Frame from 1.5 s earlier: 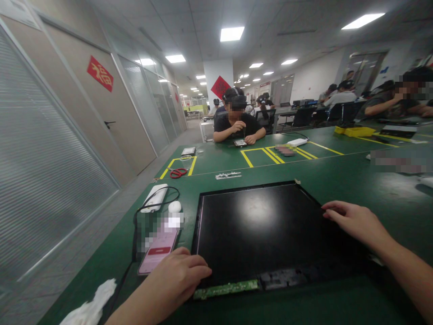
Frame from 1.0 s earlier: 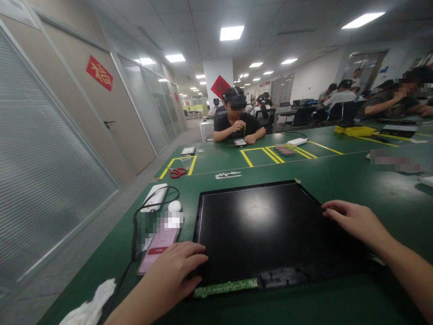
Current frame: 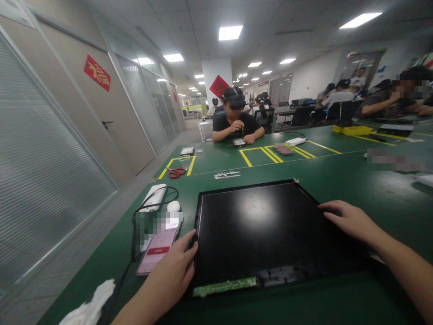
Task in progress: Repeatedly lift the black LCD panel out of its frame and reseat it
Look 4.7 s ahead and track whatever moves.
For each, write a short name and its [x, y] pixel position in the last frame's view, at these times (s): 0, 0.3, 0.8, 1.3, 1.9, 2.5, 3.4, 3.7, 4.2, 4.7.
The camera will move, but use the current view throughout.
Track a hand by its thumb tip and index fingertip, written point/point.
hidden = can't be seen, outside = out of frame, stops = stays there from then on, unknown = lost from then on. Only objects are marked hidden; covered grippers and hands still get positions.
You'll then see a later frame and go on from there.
left hand: [190, 261]/[201, 246] [190, 261]/[202, 247] [191, 261]/[203, 245] [191, 262]/[204, 244] [189, 263]/[202, 243] [192, 252]/[201, 245] [189, 252]/[199, 232] [191, 247]/[198, 226] [193, 239]/[191, 231] [198, 239]/[193, 225]

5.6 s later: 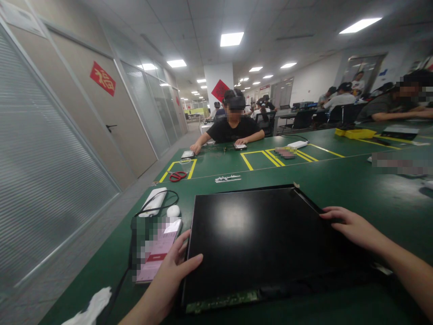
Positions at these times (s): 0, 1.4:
right hand: [332, 224]/[319, 220] [323, 213]/[319, 211]

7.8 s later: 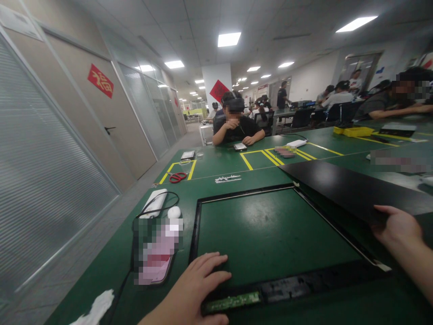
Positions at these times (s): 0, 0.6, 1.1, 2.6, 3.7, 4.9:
black LCD panel: hidden [348, 181] [294, 193] [252, 228] [257, 229] [259, 228]
left hand: outside/[235, 279] [225, 324]/[232, 272] [194, 241]/[199, 229] [191, 241]/[187, 227] [201, 244]/[194, 230] [196, 241]/[194, 227]

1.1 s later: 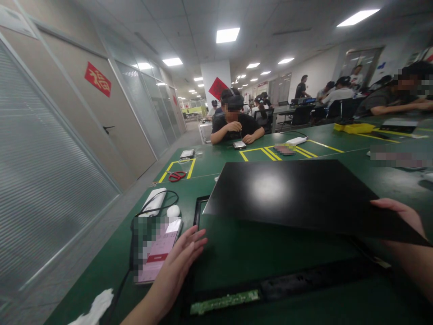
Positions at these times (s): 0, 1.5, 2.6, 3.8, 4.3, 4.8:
black LCD panel: [294, 190] [252, 226] [257, 227] stops
left hand: [193, 240]/[198, 228] [190, 240]/[186, 226] [200, 243]/[194, 229] [195, 240]/[194, 226] [200, 245]/[194, 227] [202, 245]/[196, 225]
right hand: [364, 205]/[362, 196] [334, 205]/[325, 198] [334, 204]/[330, 204] [335, 205]/[332, 205] [330, 206]/[328, 208] [325, 208]/[326, 211]

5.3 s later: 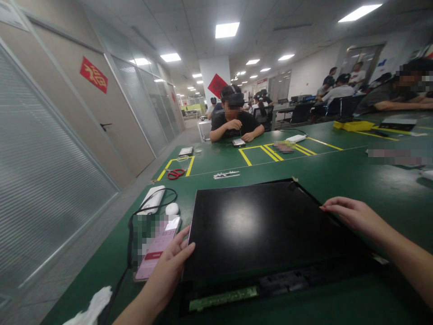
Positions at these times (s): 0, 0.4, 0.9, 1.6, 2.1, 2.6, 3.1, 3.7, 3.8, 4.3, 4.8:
left hand: [200, 244]/[196, 225] [200, 245]/[196, 225] [201, 245]/[197, 225] [200, 247]/[199, 224] [198, 247]/[197, 224] [200, 244]/[191, 226] [202, 247]/[200, 226] [201, 245]/[200, 223] [199, 243]/[199, 223] [203, 249]/[200, 230] [203, 249]/[202, 233]

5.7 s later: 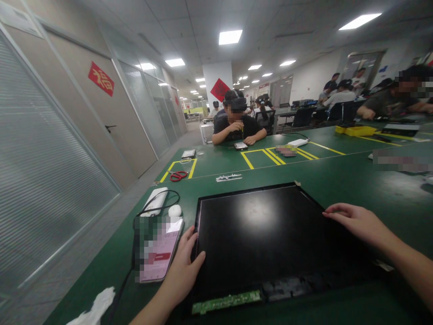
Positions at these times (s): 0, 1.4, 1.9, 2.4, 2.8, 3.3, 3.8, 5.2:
left hand: [200, 250]/[202, 234] [193, 293]/[214, 271] [195, 290]/[214, 267] [205, 282]/[215, 265] [195, 257]/[201, 240] [198, 259]/[200, 240] [192, 257]/[197, 240] [195, 245]/[190, 233]

